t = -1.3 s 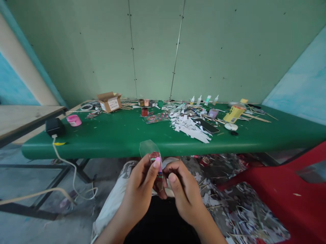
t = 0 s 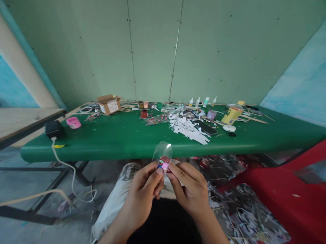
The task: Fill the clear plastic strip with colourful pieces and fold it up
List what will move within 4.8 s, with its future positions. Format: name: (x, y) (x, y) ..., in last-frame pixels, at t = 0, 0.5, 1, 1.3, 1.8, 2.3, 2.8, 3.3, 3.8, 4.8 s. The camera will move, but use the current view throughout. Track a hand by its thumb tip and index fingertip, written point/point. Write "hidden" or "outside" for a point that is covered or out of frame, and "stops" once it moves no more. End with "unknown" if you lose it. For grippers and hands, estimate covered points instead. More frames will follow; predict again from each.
purple craft knife: hidden hidden (202, 170) (176, 167) hidden hidden hidden hidden hidden hidden
left hand: (165, 167)/(161, 184) (165, 168)/(164, 185) (167, 170)/(167, 186) (164, 165)/(167, 179) (162, 166)/(160, 187) (160, 166)/(157, 189) (160, 166)/(158, 189) (155, 164)/(153, 184) (158, 166)/(156, 188) (156, 165)/(153, 185)
right hand: (170, 173)/(161, 163) (172, 173)/(166, 160) (206, 151)/(195, 148) (179, 166)/(172, 169) (170, 170)/(168, 185) (170, 171)/(165, 187) (168, 171)/(165, 187) (162, 177)/(162, 193) (167, 171)/(164, 187) (162, 177)/(161, 191)

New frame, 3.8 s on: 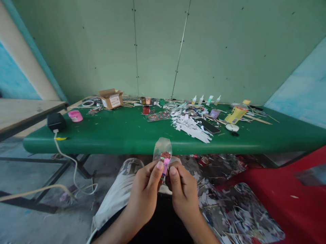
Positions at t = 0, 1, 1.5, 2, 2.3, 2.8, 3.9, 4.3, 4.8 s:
left hand: (161, 162)/(159, 183) (159, 160)/(155, 180) (160, 161)/(157, 183) (158, 159)/(154, 179) (158, 159)/(155, 180) (158, 160)/(155, 179) (175, 171)/(174, 177) (178, 173)/(175, 175) (165, 160)/(161, 176)
right hand: (171, 167)/(166, 183) (165, 172)/(164, 186) (169, 168)/(165, 182) (163, 172)/(162, 184) (167, 169)/(163, 183) (162, 174)/(160, 185) (173, 160)/(177, 170) (170, 163)/(174, 174) (169, 168)/(161, 159)

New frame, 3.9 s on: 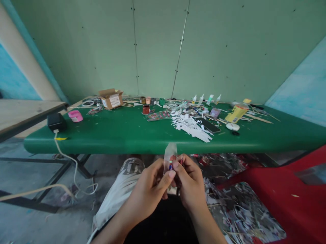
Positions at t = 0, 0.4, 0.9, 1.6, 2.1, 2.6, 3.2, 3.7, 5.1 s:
colourful cutout with clear plastic strip: (171, 164) (167, 166) (163, 164) (165, 164) (166, 167) (173, 181) (158, 168) (152, 162) (153, 161)
purple craft knife: hidden hidden hidden hidden hidden (183, 164) (185, 174) (168, 167) (169, 164)
left hand: (175, 170)/(175, 177) (178, 173)/(175, 175) (165, 160)/(161, 175) (168, 164)/(163, 177) (168, 167)/(163, 180) (174, 181)/(168, 193) (167, 170)/(161, 186) (165, 163)/(163, 178) (164, 169)/(154, 183)
right hand: (174, 160)/(177, 170) (170, 163)/(175, 173) (169, 167)/(161, 158) (171, 166)/(161, 159) (171, 163)/(161, 157) (174, 161)/(172, 168) (174, 159)/(177, 171) (168, 169)/(159, 168) (169, 165)/(158, 157)

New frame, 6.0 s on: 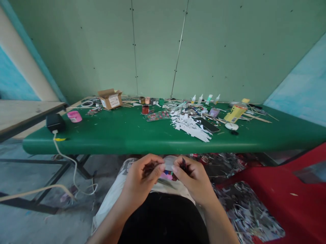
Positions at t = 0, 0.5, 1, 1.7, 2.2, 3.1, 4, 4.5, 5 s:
colourful cutout with clear plastic strip: (167, 174) (163, 167) (163, 169) (161, 168) (163, 168) (165, 169) (168, 171) (152, 168) (149, 166)
purple craft knife: (184, 167) (185, 164) (173, 173) (173, 174) (173, 172) (171, 172) (188, 165) (181, 175) (171, 174)
left hand: (166, 166)/(164, 170) (168, 166)/(167, 178) (169, 167)/(167, 182) (169, 166)/(166, 180) (173, 167)/(167, 182) (169, 169)/(168, 182) (168, 175)/(163, 179) (164, 167)/(163, 180) (165, 164)/(160, 175)
right hand: (173, 164)/(178, 175) (177, 163)/(171, 166) (167, 170)/(163, 175) (167, 170)/(165, 180) (167, 169)/(164, 176) (168, 169)/(160, 165) (173, 163)/(176, 174) (168, 170)/(172, 181) (171, 172)/(161, 171)

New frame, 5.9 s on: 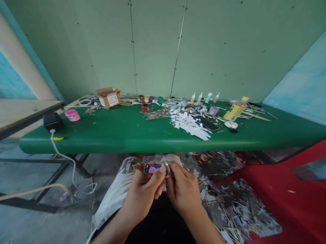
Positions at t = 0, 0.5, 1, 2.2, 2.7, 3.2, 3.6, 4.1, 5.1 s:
colourful cutout with clear plastic strip: (151, 168) (149, 169) (154, 171) (153, 162) (153, 162) (154, 163) (152, 162) (159, 167) (158, 157)
purple craft knife: (170, 172) (169, 173) (185, 172) (170, 173) (173, 174) (171, 174) (169, 172) (183, 173) (168, 171)
left hand: (169, 165)/(160, 182) (167, 167)/(160, 179) (171, 174)/(162, 182) (171, 165)/(162, 179) (172, 164)/(162, 184) (172, 165)/(163, 180) (170, 165)/(158, 185) (173, 174)/(161, 188) (165, 161)/(162, 176)
right hand: (168, 171)/(159, 167) (168, 169)/(158, 164) (175, 164)/(167, 168) (168, 171)/(159, 157) (172, 172)/(161, 160) (169, 172)/(157, 160) (167, 170)/(158, 157) (174, 161)/(169, 170) (170, 168)/(159, 160)

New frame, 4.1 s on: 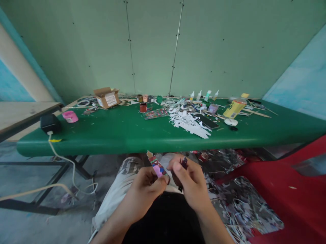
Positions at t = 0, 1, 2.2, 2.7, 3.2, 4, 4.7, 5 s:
colourful cutout with clear plastic strip: (157, 168) (156, 158) (161, 156) (153, 158) (158, 159) (165, 163) (163, 163) (168, 165)
purple craft knife: (182, 174) (167, 172) (193, 167) (167, 169) (168, 169) (187, 156) (170, 169) (175, 167)
left hand: (172, 175)/(160, 190) (163, 162)/(161, 177) (166, 161)/(164, 177) (162, 159)/(160, 175) (164, 165)/(164, 175) (169, 168)/(164, 185) (167, 168)/(160, 183) (174, 170)/(168, 186)
right hand: (173, 161)/(168, 170) (169, 169)/(157, 161) (188, 149)/(181, 146) (167, 168)/(155, 156) (167, 165)/(159, 155) (184, 156)/(174, 153) (167, 165)/(159, 157) (169, 163)/(165, 153)

